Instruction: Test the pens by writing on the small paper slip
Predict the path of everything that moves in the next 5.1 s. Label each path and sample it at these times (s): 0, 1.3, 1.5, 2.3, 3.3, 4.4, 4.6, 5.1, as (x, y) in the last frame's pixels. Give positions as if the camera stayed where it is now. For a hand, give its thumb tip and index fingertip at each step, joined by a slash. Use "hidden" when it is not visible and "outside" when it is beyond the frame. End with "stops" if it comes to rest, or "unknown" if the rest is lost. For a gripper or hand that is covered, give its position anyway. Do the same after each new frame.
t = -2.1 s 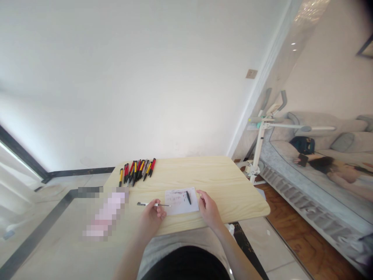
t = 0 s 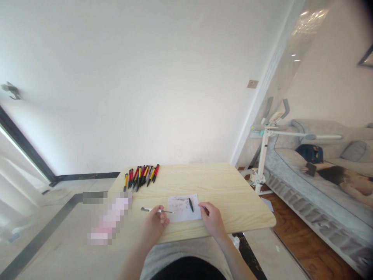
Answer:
right hand: (203, 208)/(198, 206) (199, 208)/(201, 215) (200, 207)/(201, 215) (200, 210)/(199, 213) (201, 207)/(199, 215) (199, 210)/(199, 213) stops

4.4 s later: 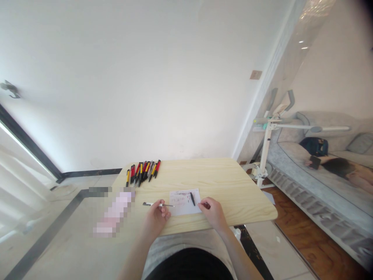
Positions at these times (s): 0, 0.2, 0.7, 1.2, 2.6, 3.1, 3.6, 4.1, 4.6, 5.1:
right hand: (201, 204)/(200, 207) (201, 204)/(201, 206) (202, 203)/(200, 205) (199, 204)/(201, 209) (199, 205)/(202, 210) (202, 202)/(202, 208) (205, 199)/(201, 194) stops

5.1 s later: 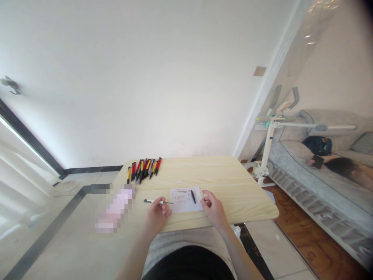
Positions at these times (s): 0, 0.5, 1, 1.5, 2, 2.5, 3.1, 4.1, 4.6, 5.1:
right hand: (204, 201)/(202, 192) (202, 201)/(202, 194) (202, 201)/(202, 195) (202, 202)/(202, 196) (201, 201)/(202, 196) (202, 200)/(202, 196) (203, 201)/(202, 198) (189, 197)/(188, 197) stops

